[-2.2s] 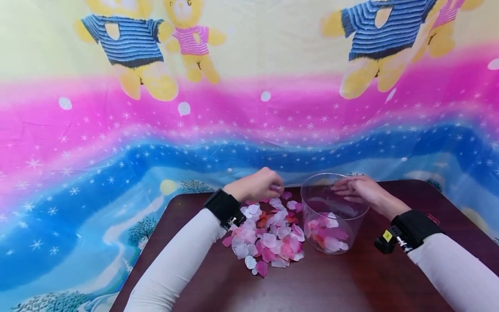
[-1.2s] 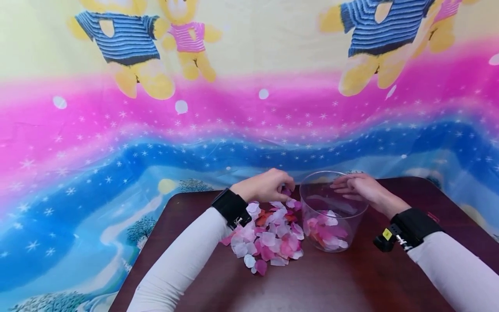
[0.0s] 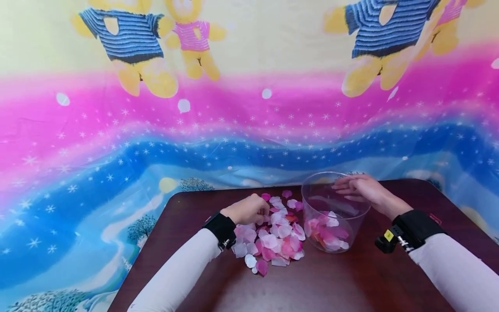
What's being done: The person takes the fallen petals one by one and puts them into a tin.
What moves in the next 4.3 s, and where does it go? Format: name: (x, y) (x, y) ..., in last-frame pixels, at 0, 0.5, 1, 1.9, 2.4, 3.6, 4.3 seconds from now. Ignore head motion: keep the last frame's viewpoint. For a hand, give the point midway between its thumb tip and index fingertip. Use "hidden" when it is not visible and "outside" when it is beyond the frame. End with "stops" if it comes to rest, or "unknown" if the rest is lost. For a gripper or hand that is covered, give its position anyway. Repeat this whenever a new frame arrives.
red and pink petal bunch: (266, 211) (269, 194) (311, 186) (319, 198) (325, 230) hidden hidden
left hand: (267, 219) (272, 193) (312, 188) (321, 196) (318, 193) (281, 228) (274, 216)

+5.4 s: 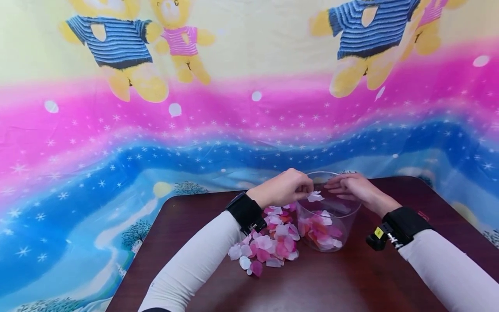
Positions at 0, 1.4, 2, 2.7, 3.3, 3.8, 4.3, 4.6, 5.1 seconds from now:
pale pink petal bunch: (240, 232) (240, 232) (241, 230) (246, 213) (291, 187) (311, 191) (333, 229) hidden hidden
left hand: (311, 196) (242, 216) (245, 231) (248, 208) (295, 184) (313, 188) (298, 190) (271, 198) (241, 218)

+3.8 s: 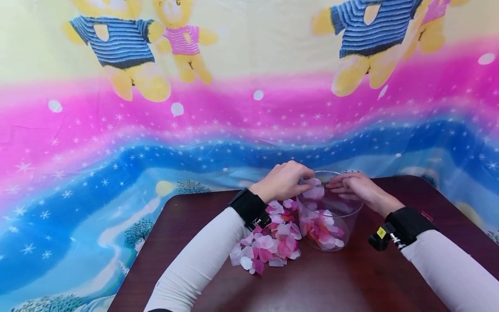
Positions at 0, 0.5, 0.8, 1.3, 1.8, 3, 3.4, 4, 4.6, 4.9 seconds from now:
pale pink petal bunch: (313, 191) (335, 229) hidden hidden hidden hidden hidden hidden hidden hidden
bright pink petal: hidden hidden (240, 227) (240, 227) (243, 227) (304, 193) hidden hidden hidden hidden
left hand: (315, 187) (300, 190) (272, 197) (243, 217) (244, 229) (306, 192) (301, 190) (251, 210) (233, 238) (236, 237)

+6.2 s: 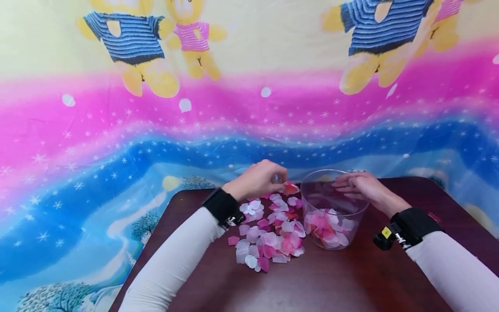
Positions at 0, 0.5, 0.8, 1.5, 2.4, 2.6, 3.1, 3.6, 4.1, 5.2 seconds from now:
coral and pink petal bunch: (289, 188) (323, 195) (330, 233) stops
white petal bunch: (253, 209) (253, 209) (253, 209) (253, 209) (254, 212) (252, 211) (261, 191) (316, 186) (327, 210) (327, 210)
left hand: (286, 190) (320, 193) (311, 187) (249, 209) (251, 219) (250, 216) (261, 193) (315, 187) (318, 190) (258, 215)

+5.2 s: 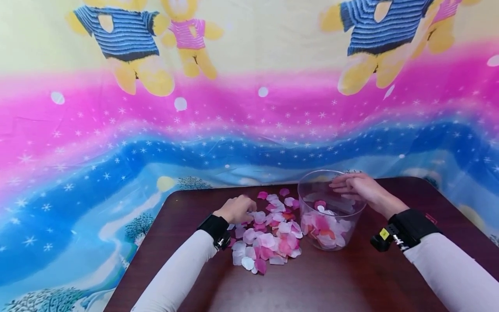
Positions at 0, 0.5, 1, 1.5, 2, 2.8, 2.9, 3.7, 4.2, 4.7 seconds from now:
light pink petal: (254, 215) (250, 203) (296, 182) (319, 207) (319, 207) (319, 207) (319, 207) (319, 207) hidden hidden
mixed pink and white petal bunch: (276, 205) (276, 205) (276, 205) (276, 205) (276, 205) (275, 214) (271, 216) (293, 186) (321, 195) (320, 210)
left hand: (255, 216) (254, 202) (298, 184) (318, 186) (289, 187) (277, 219) (273, 219) (294, 188) (329, 184) (287, 181)

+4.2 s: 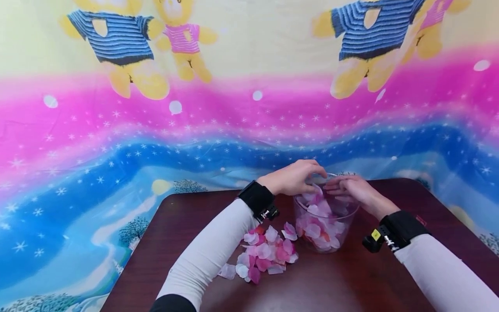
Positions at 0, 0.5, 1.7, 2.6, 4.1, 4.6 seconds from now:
mixed pink and white petal bunch: (315, 196) (314, 211) hidden hidden hidden hidden
magenta petal: (258, 197) (258, 197) (257, 205) (278, 183) hidden hidden
left hand: (322, 185) (282, 183) (259, 212) (284, 192) (242, 226) (255, 232)

